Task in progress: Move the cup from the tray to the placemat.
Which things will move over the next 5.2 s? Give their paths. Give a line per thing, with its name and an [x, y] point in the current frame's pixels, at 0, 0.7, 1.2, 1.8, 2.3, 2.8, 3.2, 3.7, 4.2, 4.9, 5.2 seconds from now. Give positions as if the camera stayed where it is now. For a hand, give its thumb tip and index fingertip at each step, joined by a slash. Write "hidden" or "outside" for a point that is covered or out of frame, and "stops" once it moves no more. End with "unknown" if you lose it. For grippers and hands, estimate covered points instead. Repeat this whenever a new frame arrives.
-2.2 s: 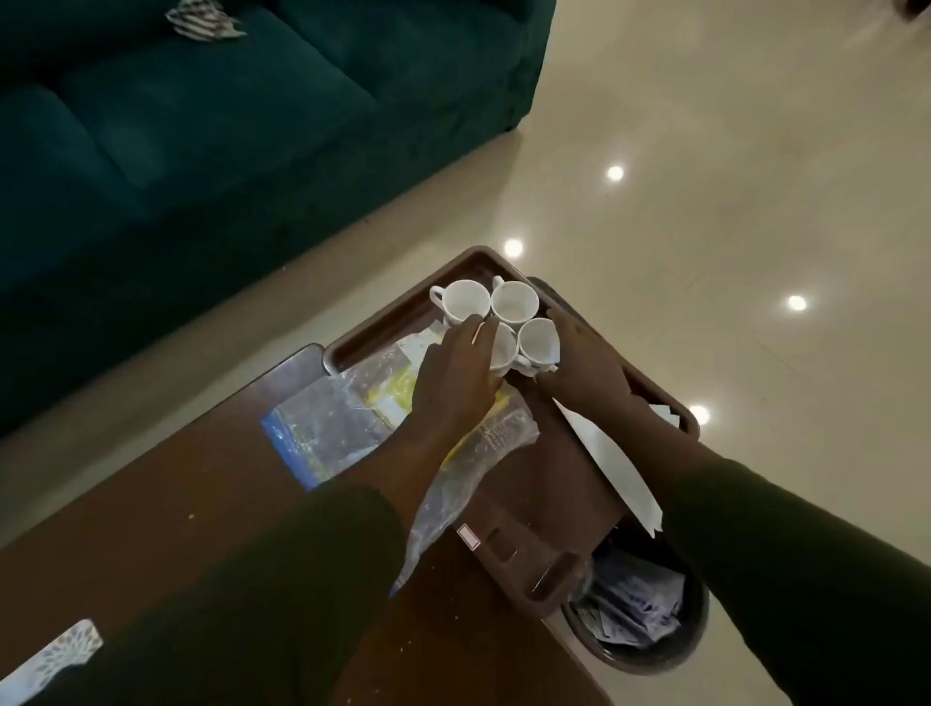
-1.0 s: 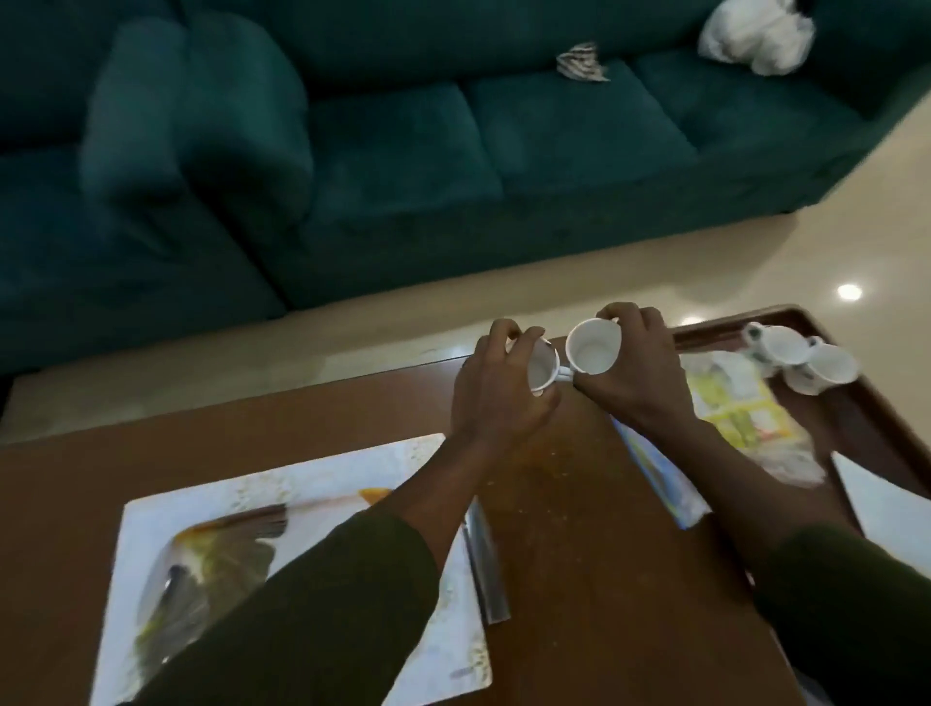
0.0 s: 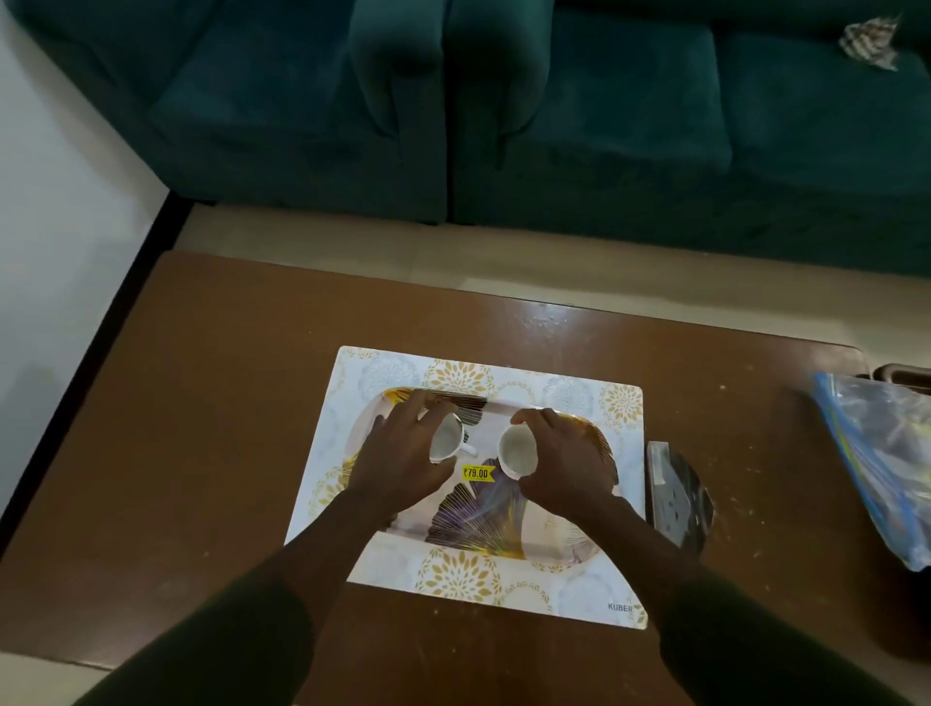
small white cup: [447, 437] [448, 439] [475, 422] stops
small white cup: outside outside outside outside outside outside outside outside outside [760, 318] [635, 356]
small white cup: outside outside outside outside outside outside outside outside outside [793, 319] [667, 340]
left hand: [456, 462]/[450, 410] [464, 470]/[442, 417] [479, 439]/[473, 396] [481, 464]/[459, 381] [651, 345]/[624, 276] outside outside outside outside [780, 348]/[787, 288] [644, 385]/[655, 324]
right hand: [507, 478]/[515, 421] [504, 467]/[538, 421] [507, 450]/[528, 411] [495, 464]/[528, 398] [749, 325]/[778, 287] outside outside outside outside [794, 344]/[817, 299] [668, 370]/[676, 310]

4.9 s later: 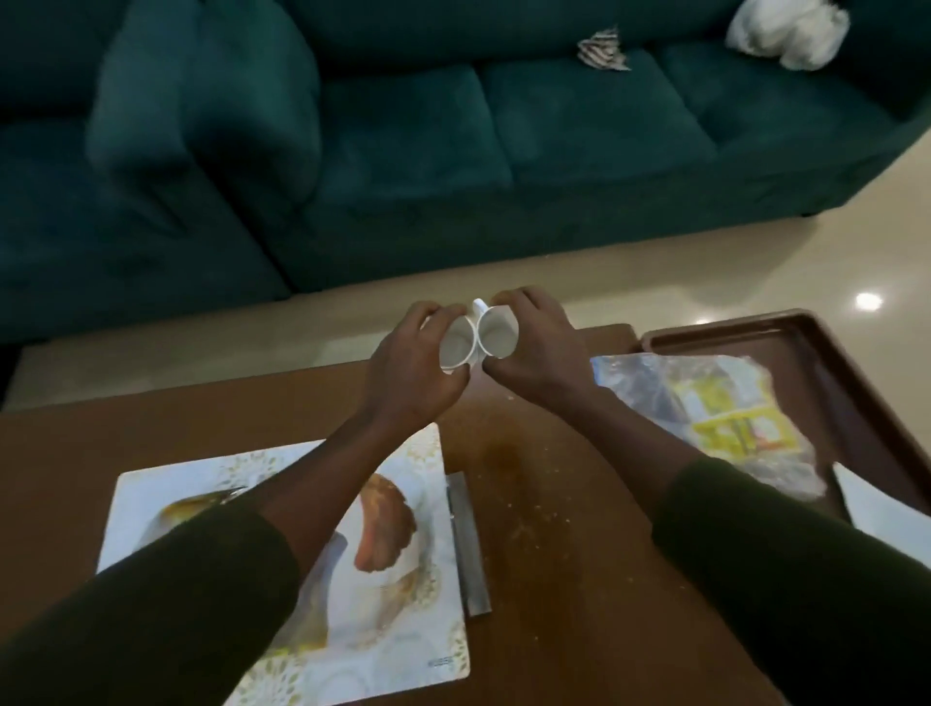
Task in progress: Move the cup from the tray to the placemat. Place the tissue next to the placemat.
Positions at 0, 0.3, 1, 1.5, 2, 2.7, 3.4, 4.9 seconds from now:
small white cup: [457, 342] [332, 418] [263, 605] [258, 607] [251, 614] [236, 587] stops
small white cup: [498, 332] [375, 389] [337, 598] [341, 587] [313, 593] [294, 576] stops
folded white tissues: [887, 517] hidden hidden hidden hidden hidden hidden [905, 539]
left hand: [474, 367]/[464, 311] [337, 446]/[328, 385] [273, 635]/[250, 583] [230, 661]/[230, 579] [251, 643]/[223, 607] [238, 613]/[210, 582] [212, 598]/[175, 571] [855, 496]/[842, 444]
right hand: [486, 359]/[496, 312] [359, 424]/[356, 363] [329, 636]/[308, 572] [300, 641]/[329, 559] [286, 639]/[307, 582] [259, 613]/[297, 562] [264, 575]/[317, 523] outside

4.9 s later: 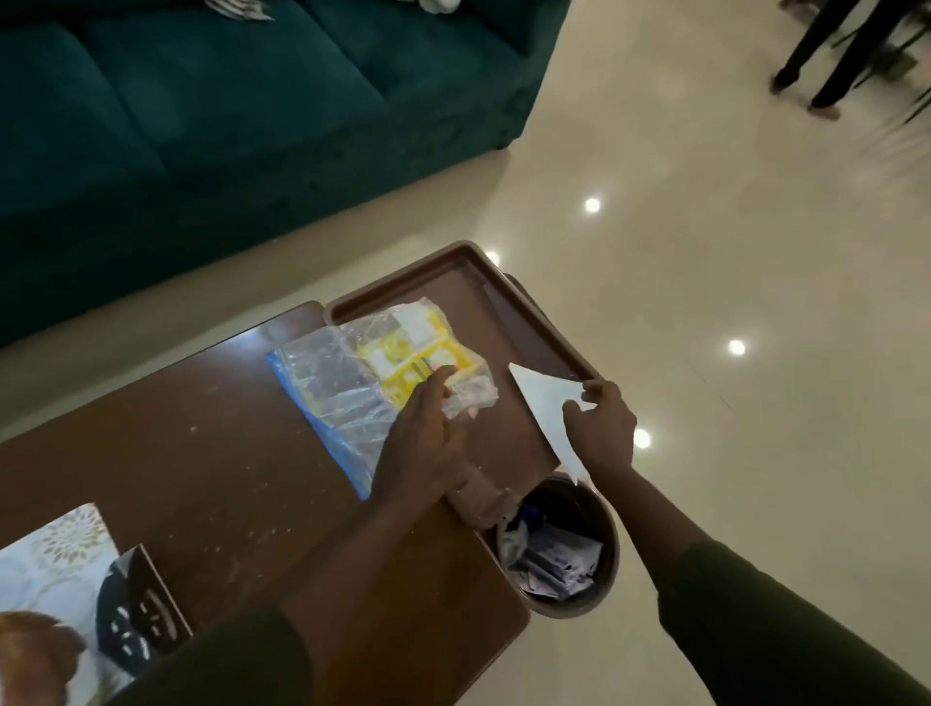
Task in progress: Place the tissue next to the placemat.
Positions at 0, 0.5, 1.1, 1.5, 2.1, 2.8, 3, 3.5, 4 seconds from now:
folded white tissues: [553, 408] [560, 409] [529, 390] [429, 392] [109, 565] [107, 622] [121, 624] [113, 616] [116, 653]
left hand: [468, 406]/[455, 365] [579, 464]/[551, 416] [518, 394]/[524, 400] [432, 419]/[436, 420] [60, 538]/[59, 509] [110, 626]/[57, 532] [119, 625]/[57, 529] [149, 656]/[50, 545] [102, 656]/[81, 540]
right hand: [573, 406]/[583, 385] [577, 413]/[605, 392] [545, 395]/[547, 380] [428, 396]/[445, 381] [101, 573]/[140, 522] [105, 633]/[132, 596] [110, 641]/[133, 611] [97, 645]/[133, 591] [112, 647]/[128, 619]

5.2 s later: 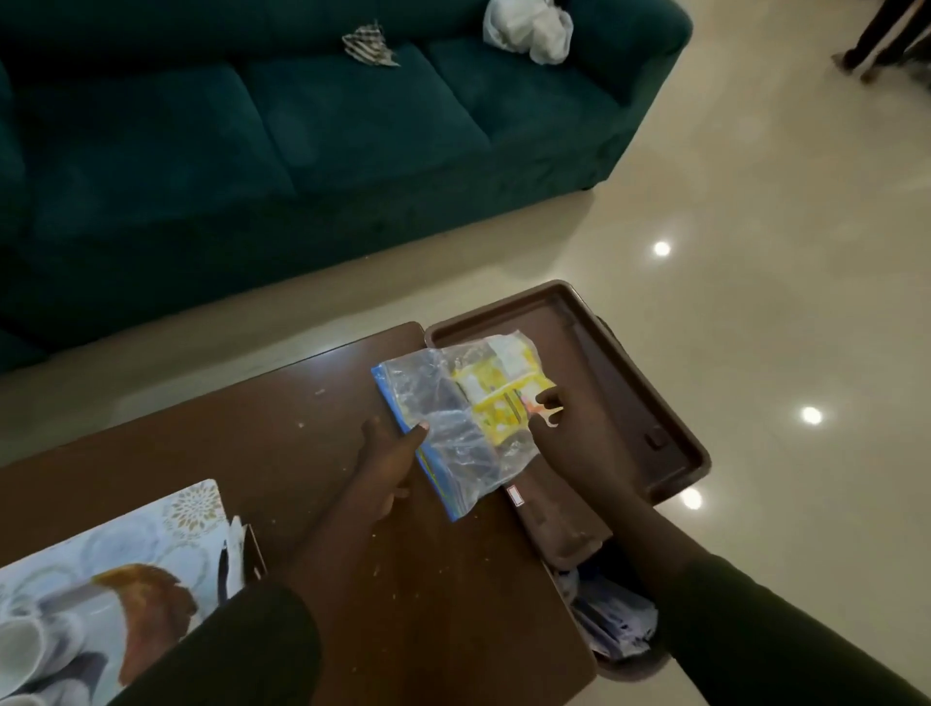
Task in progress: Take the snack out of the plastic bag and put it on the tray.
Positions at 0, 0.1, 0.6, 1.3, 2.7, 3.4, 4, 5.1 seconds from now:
clear zip bag with blue seal: [463, 415] [462, 414] [503, 350] [340, 493] [363, 501] [371, 500] [338, 456] [397, 417]
yellow Zoff snack packet: [509, 405] [514, 403] hidden hidden [369, 510] [354, 497] [497, 401] [554, 442]
left hand: [424, 421]/[384, 419] [430, 422]/[407, 431] [511, 363]/[518, 359] [349, 458]/[355, 448] [318, 470]/[329, 501] [308, 448]/[318, 442] [284, 424]/[293, 431] [349, 386]/[357, 410]
right hand: [534, 415]/[536, 402] [535, 418]/[536, 404] [533, 340]/[531, 347] [332, 437]/[341, 481] [348, 498]/[384, 448] [339, 439]/[350, 419] [525, 364]/[539, 361] [562, 461]/[559, 453]

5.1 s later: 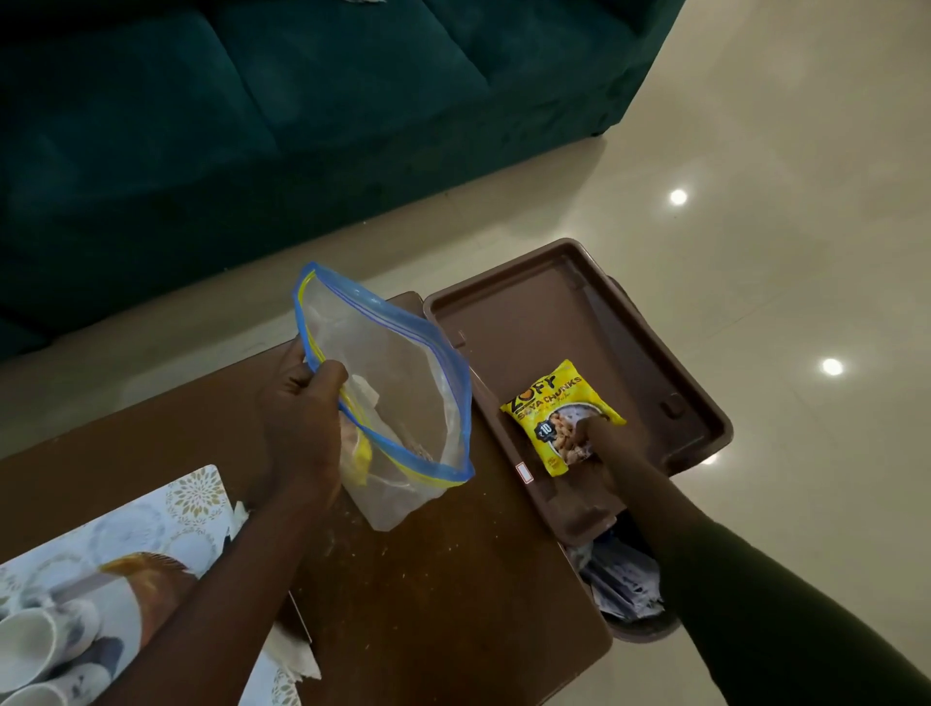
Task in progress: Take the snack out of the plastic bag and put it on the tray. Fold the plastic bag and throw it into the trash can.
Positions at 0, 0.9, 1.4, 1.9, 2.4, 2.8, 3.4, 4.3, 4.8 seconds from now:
clear zip bag with blue seal: [390, 400] [367, 419] [368, 440] [351, 453] [394, 421] [409, 411] [427, 406] [403, 399] [376, 494]
yellow Zoff snack packet: [563, 416] [552, 438] stops
yellow Zoff snack packet: [356, 448] [362, 421] [377, 425] [360, 384] [595, 270] [631, 371] [618, 398] stops
left hand: [336, 370]/[345, 396] [313, 381]/[335, 383] [301, 403]/[320, 405] [249, 375]/[298, 380] [305, 359]/[342, 405] [331, 350]/[355, 393] [359, 346]/[382, 378] [344, 368]/[360, 389] [304, 484]/[310, 420]
right hand: [573, 434]/[569, 425] [362, 395]/[360, 408] [363, 430]/[381, 399] [343, 364]/[335, 315] [614, 291]/[607, 267] [646, 394]/[643, 387] [620, 417]/[631, 423] [408, 463]/[427, 435] [443, 439]/[439, 425]

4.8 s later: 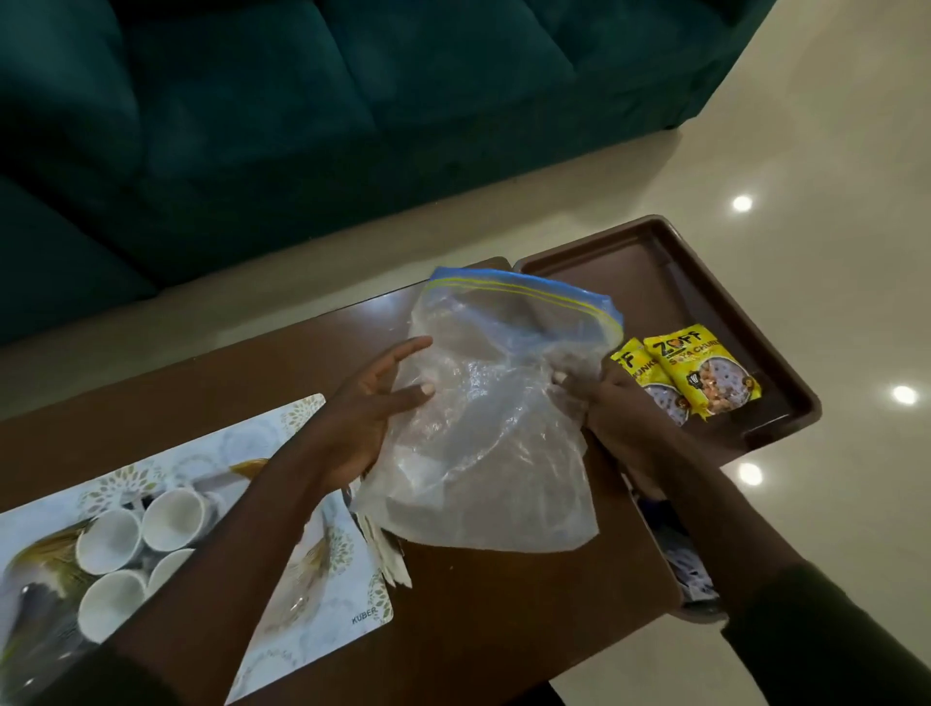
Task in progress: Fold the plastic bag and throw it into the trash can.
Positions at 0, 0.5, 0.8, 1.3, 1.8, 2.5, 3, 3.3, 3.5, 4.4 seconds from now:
clear zip bag with blue seal: [490, 415] [450, 398] [469, 410] [481, 426] [508, 417] [514, 402] [527, 425] [574, 435] [613, 449] [719, 543]
left hand: [437, 393]/[439, 341] [367, 381]/[373, 348] [400, 380]/[409, 347] [415, 420]/[395, 405] [469, 386]/[446, 373] [521, 396]/[512, 380] [532, 412]/[534, 403] [561, 407]/[579, 397] [609, 422]/[623, 408] [674, 386]/[681, 377]
right hand: [551, 373]/[544, 364] [594, 364]/[584, 358] [540, 383]/[549, 327] [553, 425]/[546, 367] [583, 371]/[599, 376] [530, 418]/[525, 387] [563, 428]/[578, 388] [594, 431]/[610, 388] [638, 456]/[659, 421] [772, 529]/[791, 518]

